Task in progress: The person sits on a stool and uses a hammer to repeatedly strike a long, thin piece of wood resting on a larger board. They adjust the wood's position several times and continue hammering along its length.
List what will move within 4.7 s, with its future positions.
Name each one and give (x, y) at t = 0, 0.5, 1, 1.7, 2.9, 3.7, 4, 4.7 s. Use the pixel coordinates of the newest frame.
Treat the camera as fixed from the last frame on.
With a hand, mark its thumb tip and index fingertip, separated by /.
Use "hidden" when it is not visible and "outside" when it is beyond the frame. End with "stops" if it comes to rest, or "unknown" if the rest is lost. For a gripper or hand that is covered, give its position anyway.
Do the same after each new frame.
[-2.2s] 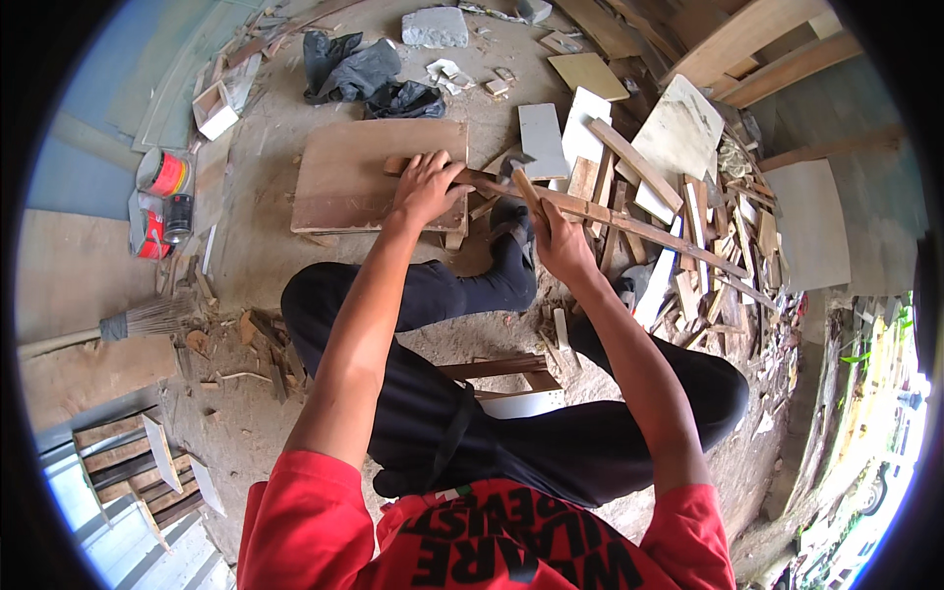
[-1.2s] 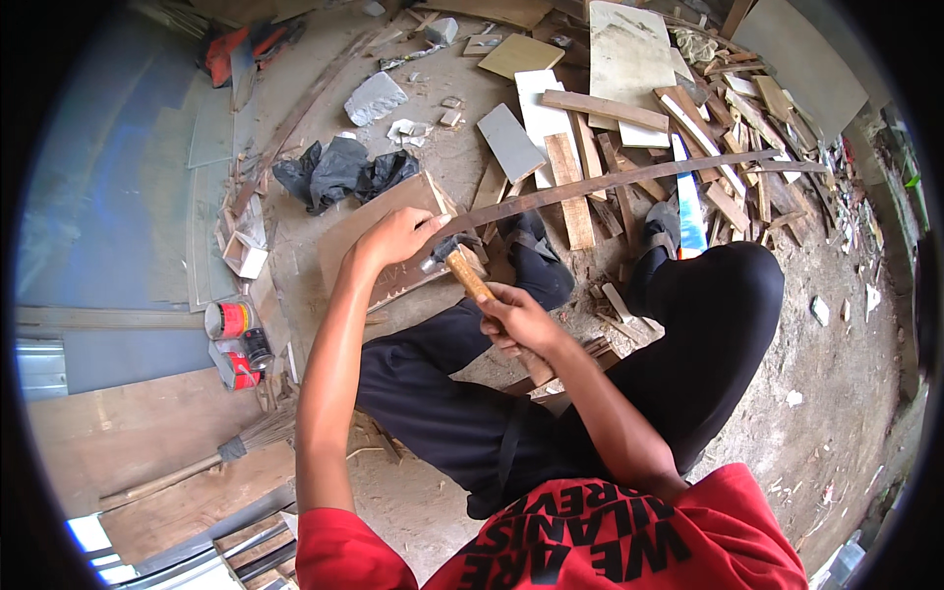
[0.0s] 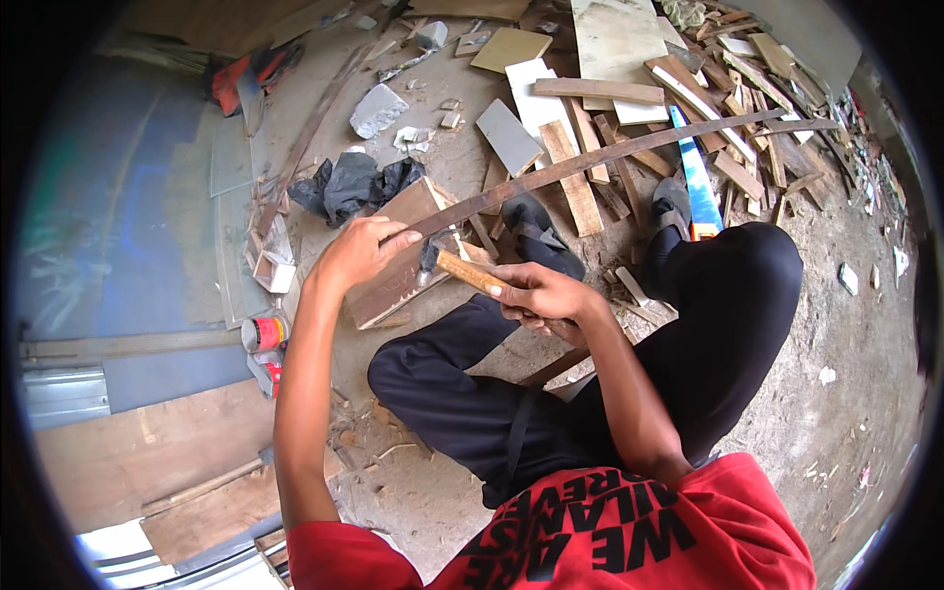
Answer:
claw hammer with wooden handle: (484, 282) (487, 283) (483, 278) (501, 291) (515, 281) (525, 278) (545, 277) (552, 273)
long thin dark wood strip: (549, 174) (551, 179) (535, 180) (535, 185) (563, 187) (572, 182) stops
left hand: (412, 238)/(408, 230) (408, 257)/(395, 235) (384, 258)/(373, 249) (391, 267)/(371, 254) (465, 224)/(463, 220) (444, 185)/(423, 178) (508, 231)/(492, 206) (418, 248)/(414, 240)
right hand: (491, 294)/(473, 279) (497, 289)/(478, 281) (497, 280)/(477, 282) (514, 317)/(493, 291) (512, 310)/(524, 273) (519, 304)/(532, 277) (530, 295)/(550, 271) (535, 283)/(555, 264)

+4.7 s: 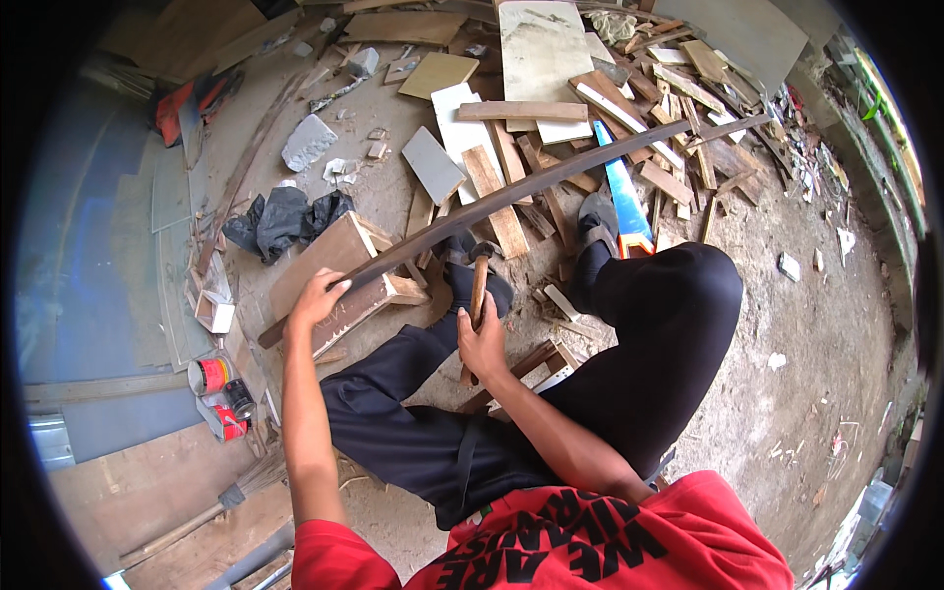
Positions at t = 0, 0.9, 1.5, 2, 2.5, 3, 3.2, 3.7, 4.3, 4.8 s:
claw hammer with wooden handle: (478, 299) (509, 299) (476, 293) (497, 287) (543, 268) (603, 171) (600, 170) (588, 174) (547, 198) (597, 174)
long thin dark wood strip: (487, 205) (497, 208) (388, 255) (378, 271) (387, 266) (389, 268) (386, 269) (378, 276) (393, 266) (386, 271)
left hand: (347, 285)/(343, 276) (452, 234)/(446, 218) (373, 278)/(362, 254) (430, 249)/(418, 235) (434, 249)/(420, 241) (443, 248)/(419, 246) (447, 249)/(423, 247) (454, 245)/(430, 244) (449, 247)/(424, 245) (449, 249)/(423, 248)
right hand: (462, 310)/(480, 290) (491, 301)/(501, 290) (462, 309)/(480, 285) (489, 294)/(494, 278) (529, 275)/(542, 264) (589, 181)/(599, 181) (594, 185)/(598, 179) (562, 186)/(571, 188) (511, 226)/(546, 193) (588, 162)/(587, 176)

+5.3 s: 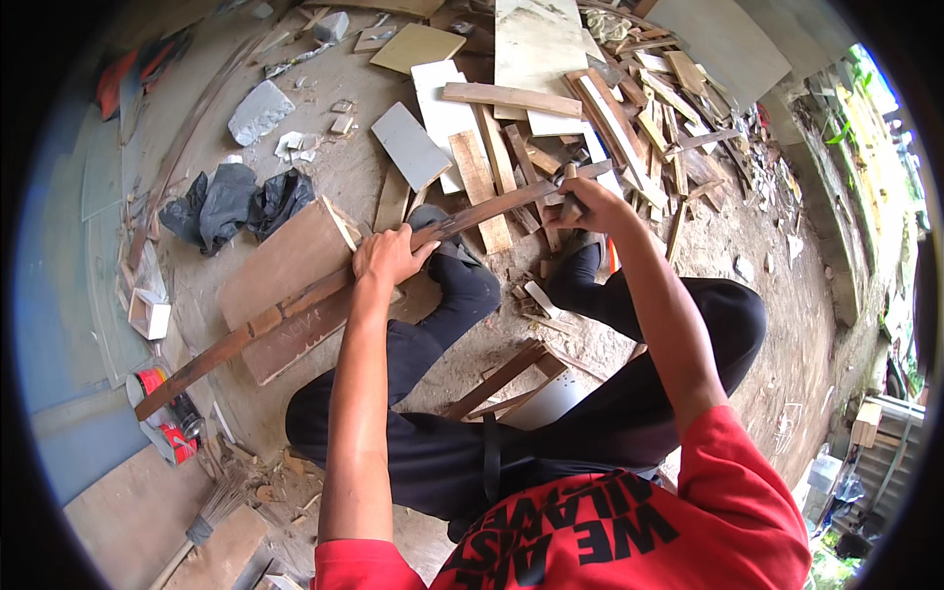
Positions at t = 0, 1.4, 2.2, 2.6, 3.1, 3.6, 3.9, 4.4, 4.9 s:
claw hammer with wooden handle: (569, 192) (539, 189) (542, 156) (532, 162) (538, 190) (531, 195) (580, 150) (545, 158) (533, 182)
long thin dark wood strip: (358, 271) (396, 255) (382, 262) (385, 259) (386, 258) (383, 262) (384, 261) stops
right hand: (559, 187)/(555, 183) (476, 245)/(469, 182) (520, 163)/(539, 163) (509, 173)/(511, 164) (494, 244)/(483, 207) (485, 231)/(469, 200) (548, 128)/(551, 137) (513, 159)/(514, 159) (469, 222)/(477, 187)

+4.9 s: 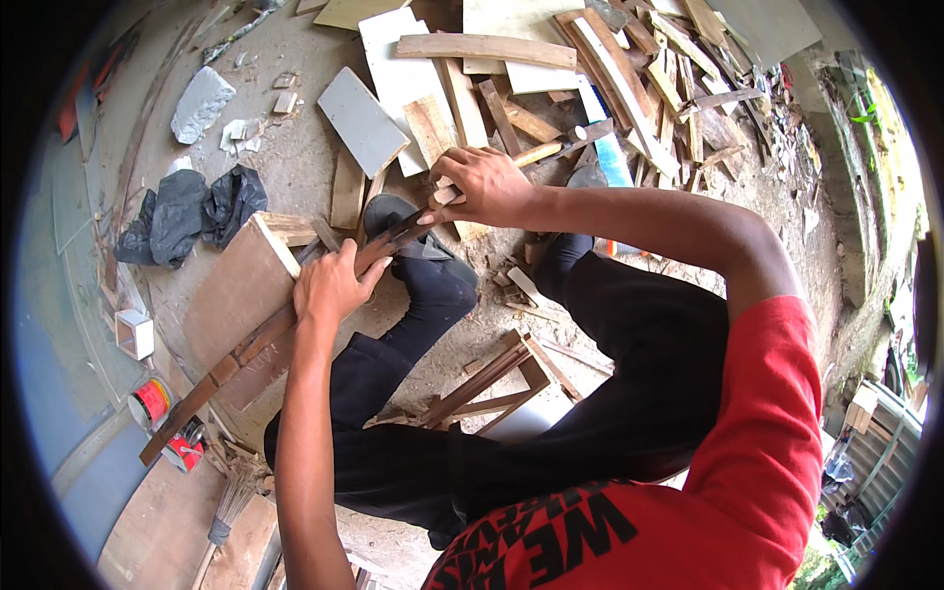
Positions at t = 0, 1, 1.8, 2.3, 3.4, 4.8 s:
claw hammer with wooden handle: (512, 165) (513, 168) (542, 130) (507, 153) (564, 120) (618, 180)
long thin dark wood strip: (345, 270) (346, 260) (342, 271) (329, 284) (337, 266) (336, 268)
right hand: (431, 224)/(440, 174) (439, 223)/(442, 192) (516, 148)/(515, 134) (482, 165)/(493, 157) (538, 110)/(544, 110) (617, 185)/(602, 202)

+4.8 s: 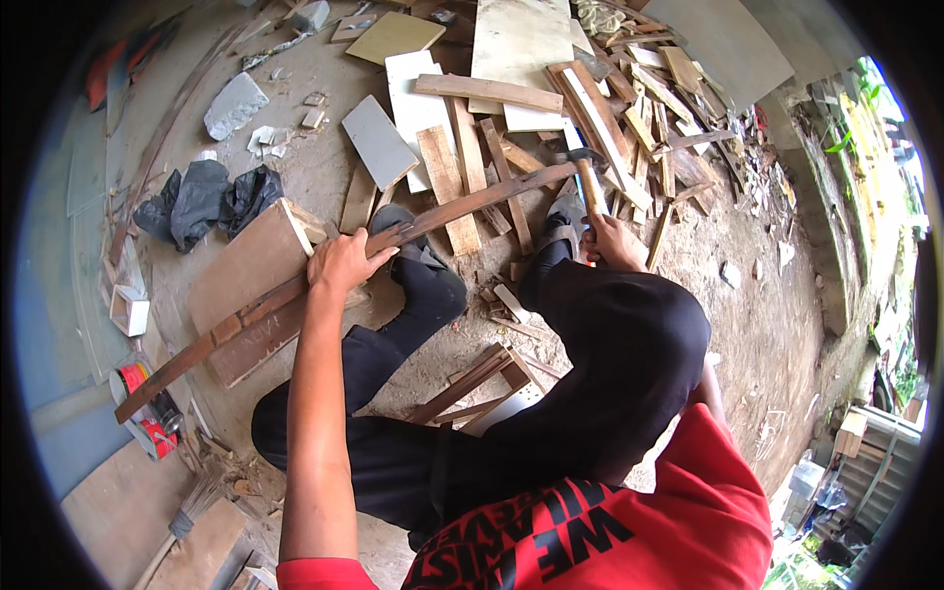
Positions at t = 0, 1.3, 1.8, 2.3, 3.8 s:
claw hammer with wooden handle: (593, 204) (666, 152) (527, 232) (502, 299) (394, 297)
long thin dark wood strip: (342, 261) (303, 275) (276, 302) (290, 289) (266, 336)
left hand: (394, 250)/(356, 244) (307, 285)/(289, 270) (298, 309)/(271, 287) (386, 231)/(361, 210) (341, 304)/(312, 283)
right hand: (592, 208)/(579, 224) (670, 188)/(667, 202) (537, 296)/(539, 295) (501, 341)/(511, 326) (414, 327)/(414, 301)

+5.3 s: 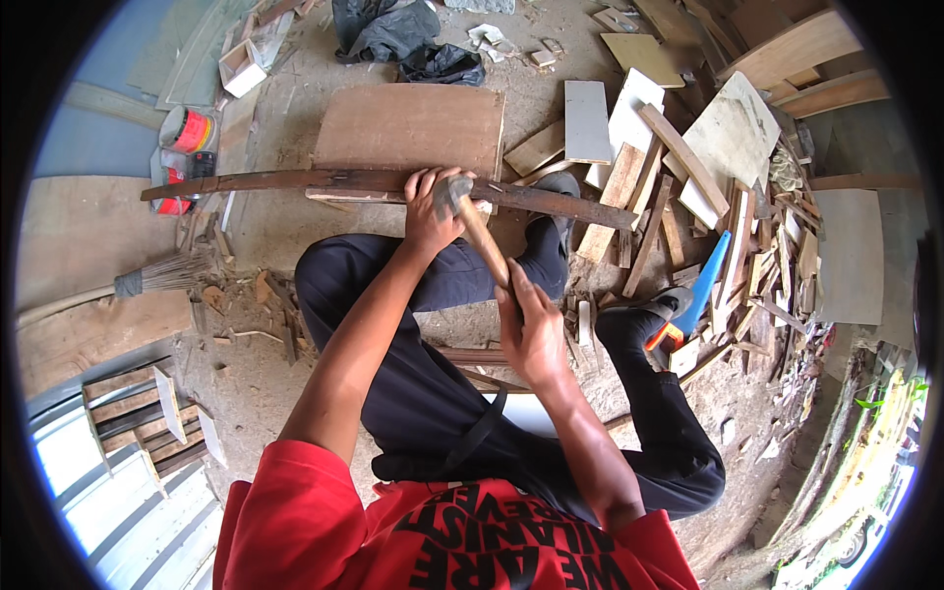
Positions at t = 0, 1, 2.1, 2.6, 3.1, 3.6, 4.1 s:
claw hammer with wooden handle: (490, 255) (527, 174) (593, 239) (570, 246) (540, 252) (543, 246) (543, 223)
left hand: (483, 204)/(469, 174) (496, 204)/(476, 170) (502, 209)/(477, 178) (516, 200)/(502, 177) (509, 195)/(496, 178) (495, 202)/(494, 173) (501, 199)/(496, 171)
right hand: (508, 293)/(515, 260) (578, 204)/(532, 166) (607, 262)/(623, 259) (568, 273)/(571, 288) (541, 277)/(547, 292) (539, 276)/(541, 290) (543, 259)/(550, 273)

